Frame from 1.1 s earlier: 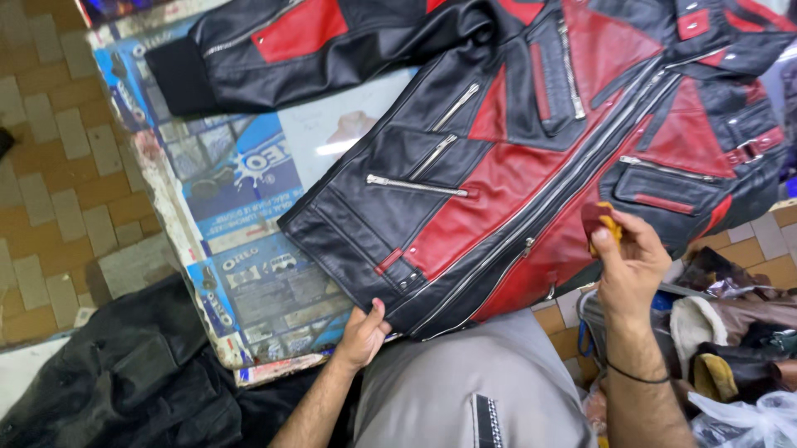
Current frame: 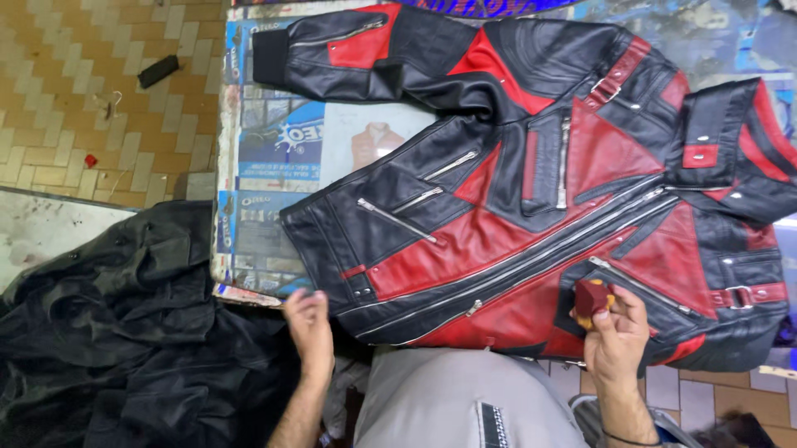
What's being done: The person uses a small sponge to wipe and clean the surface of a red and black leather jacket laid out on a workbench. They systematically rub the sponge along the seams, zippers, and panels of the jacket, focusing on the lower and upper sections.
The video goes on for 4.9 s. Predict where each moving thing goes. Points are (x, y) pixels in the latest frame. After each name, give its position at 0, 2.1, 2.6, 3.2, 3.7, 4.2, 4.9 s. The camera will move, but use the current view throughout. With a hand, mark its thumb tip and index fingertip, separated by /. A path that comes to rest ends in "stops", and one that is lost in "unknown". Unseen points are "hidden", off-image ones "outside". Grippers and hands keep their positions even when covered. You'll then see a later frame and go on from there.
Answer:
small red-stained yellow sponge: (593, 302) hidden (639, 274) (629, 262) (542, 234) (555, 192) (543, 200)
red and black leather jacket: (529, 205) (496, 173) (539, 211) (532, 200) (504, 215) (521, 225) (538, 222)
left hand: (320, 295)/(309, 293) (444, 144)/(434, 124) (463, 153)/(461, 145) (477, 169)/(463, 150) (467, 180)/(459, 166) (485, 180)/(477, 173) (489, 163)/(480, 164)

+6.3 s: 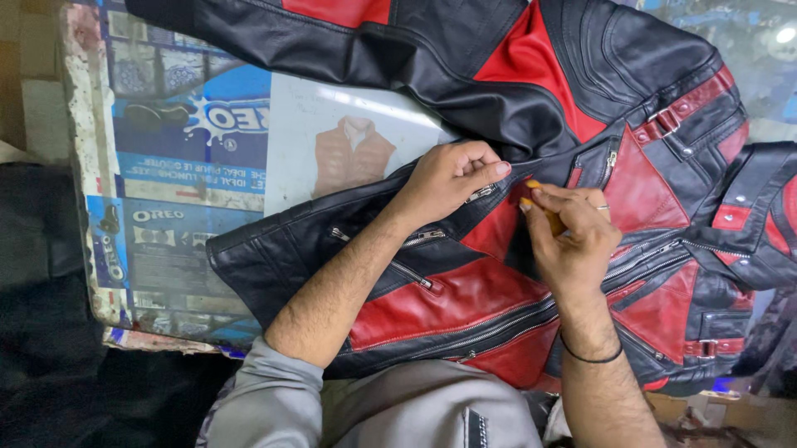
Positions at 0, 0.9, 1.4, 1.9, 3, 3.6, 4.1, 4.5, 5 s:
small red-stained yellow sponge: (536, 202) (532, 220) (539, 282) (545, 271) (487, 224) (495, 217) (466, 231) (471, 229) (463, 235)
red and black leather jacket: (548, 212) (555, 218) (545, 223) (535, 224) (526, 222) (525, 220) (526, 220) (524, 218) (519, 218)
left hand: (507, 170)/(498, 177) (508, 175)/(498, 180) (490, 189)/(480, 170) (481, 211)/(460, 186) (465, 183)/(447, 197) (464, 184)/(446, 196) (464, 181)/(450, 190) (462, 181)/(450, 189) (462, 180)/(444, 195)
right hand: (526, 202)/(536, 196) (517, 226)/(528, 218) (535, 291)/(550, 273) (545, 282)/(561, 264) (480, 215)/(491, 224) (483, 212)/(493, 220) (465, 227)/(471, 227) (462, 228)/(469, 227) (465, 235)/(468, 233)

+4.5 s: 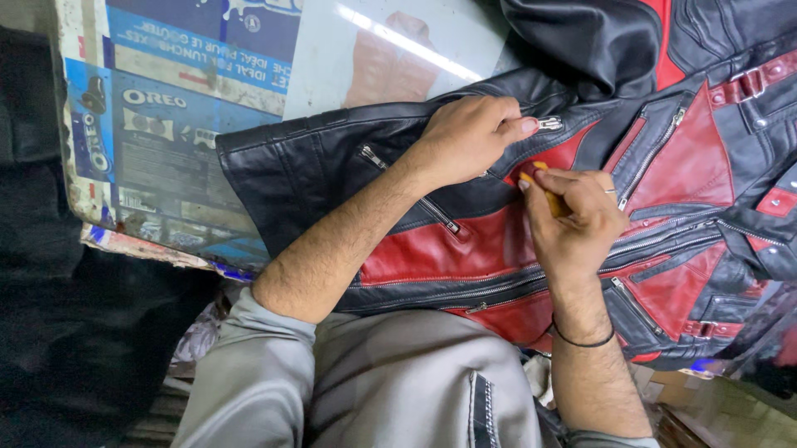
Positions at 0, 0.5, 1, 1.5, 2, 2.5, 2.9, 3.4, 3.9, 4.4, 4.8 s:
small red-stained yellow sponge: (537, 182) (524, 187) (527, 193) (538, 194) (532, 178) (541, 178) (555, 174) (561, 184) (543, 197) (634, 259) (590, 226)
red and black leather jacket: (592, 180) (589, 179) (586, 179) (589, 177) (588, 176) (589, 177) (588, 177) (584, 176) (584, 179) (605, 206) (605, 203)
left hand: (535, 126)/(510, 134) (535, 124)/(503, 138) (536, 123)/(504, 135) (534, 121)/(503, 135) (532, 124)/(501, 140) (532, 124)/(501, 140) (532, 123)/(500, 137) (529, 125)/(497, 139) (529, 125)/(497, 136) (508, 161)/(527, 121) (558, 143)/(602, 125)
right hand: (524, 178)/(537, 178) (524, 186)/(533, 185) (519, 189)/(530, 191) (526, 184)/(538, 186) (526, 176)/(534, 184) (534, 167)/(547, 182) (546, 163)/(560, 177) (550, 175)/(568, 188) (528, 189)/(539, 194) (642, 265)/(658, 256) (583, 231)/(607, 225)

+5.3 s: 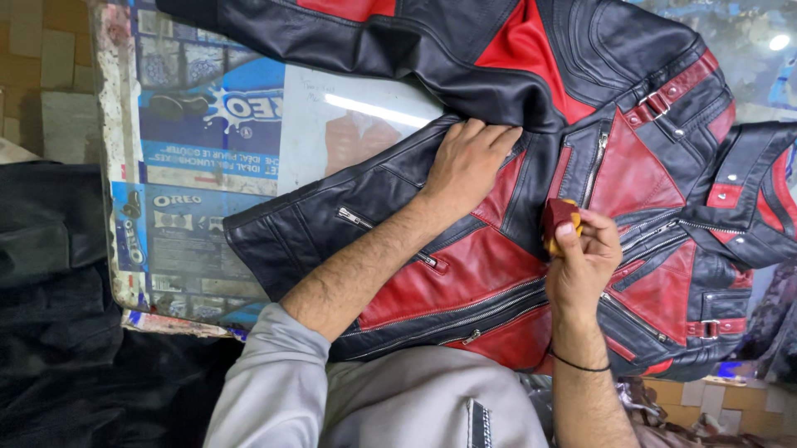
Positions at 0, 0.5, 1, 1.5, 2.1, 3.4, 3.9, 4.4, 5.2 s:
small red-stained yellow sponge: (560, 221) (560, 226) (569, 217) (552, 147) (546, 130) (585, 195) (614, 227) (649, 220) (632, 215)
red and black leather jacket: (545, 202) (537, 194) (539, 189) (534, 187) (531, 186) (521, 189) (533, 215) stops
left hand: (504, 152)/(518, 128) (527, 157)/(539, 145) (517, 127)/(519, 121) (509, 146)/(514, 131) (509, 143)/(513, 124) (493, 126)/(519, 114) (471, 157)/(531, 130) (501, 178)/(542, 152) (499, 179)/(533, 146)
right hand: (567, 226)/(582, 215) (570, 231)/(582, 218) (572, 224)/(588, 211) (542, 150)/(560, 144) (543, 133)/(548, 130) (589, 198)/(603, 193) (628, 229)/(634, 219) (661, 224)/(669, 215) (643, 221)/(647, 215)

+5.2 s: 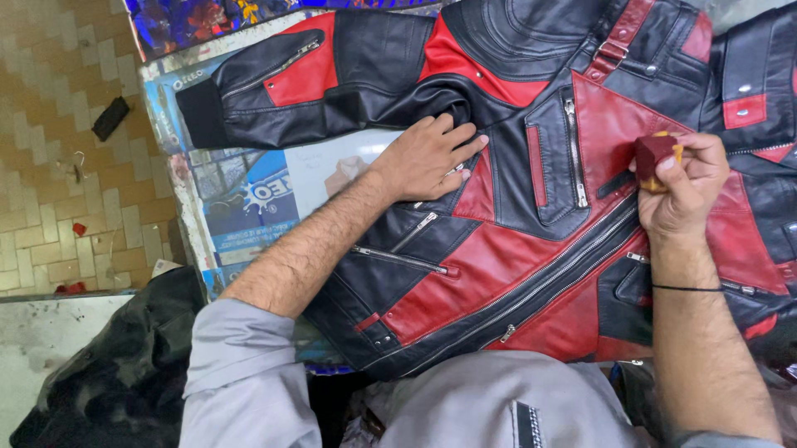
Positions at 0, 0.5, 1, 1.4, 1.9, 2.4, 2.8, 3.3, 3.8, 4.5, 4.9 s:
left hand: (463, 175)/(483, 137) (458, 173)/(475, 145) (457, 163)/(483, 115) (466, 164)/(488, 122) (551, 217)/(527, 162) (552, 206)/(521, 151) (552, 196)/(516, 142) (541, 232)/(543, 205) (573, 216)/(547, 157) (576, 194)/(541, 139) (574, 178)/(536, 124)

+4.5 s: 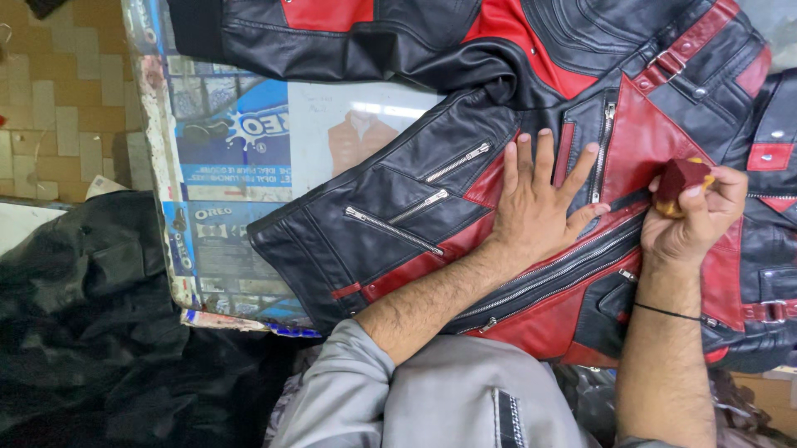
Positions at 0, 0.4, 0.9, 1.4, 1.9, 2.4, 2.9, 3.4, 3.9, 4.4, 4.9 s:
small red-stained yellow sponge: (682, 185) (680, 186) (683, 185) (683, 191) (689, 195) (668, 254) (663, 248) (664, 248) (662, 244) stops
left hand: (605, 209)/(592, 143) (610, 193)/(594, 126) (564, 262)/(587, 245) (504, 264)/(522, 250) (427, 180)/(421, 132) (463, 220)/(482, 175) (459, 217)/(483, 170) (441, 216)/(466, 181) (446, 209)/(481, 165) (436, 221)/(464, 179) (433, 218)/(466, 179)
right hand: (695, 188)/(711, 179) (695, 188)/(709, 181) (695, 190)/(711, 181) (699, 195)/(713, 184) (703, 202)/(720, 189) (688, 262)/(696, 247) (676, 255)/(686, 245) (674, 254)/(684, 243) stops

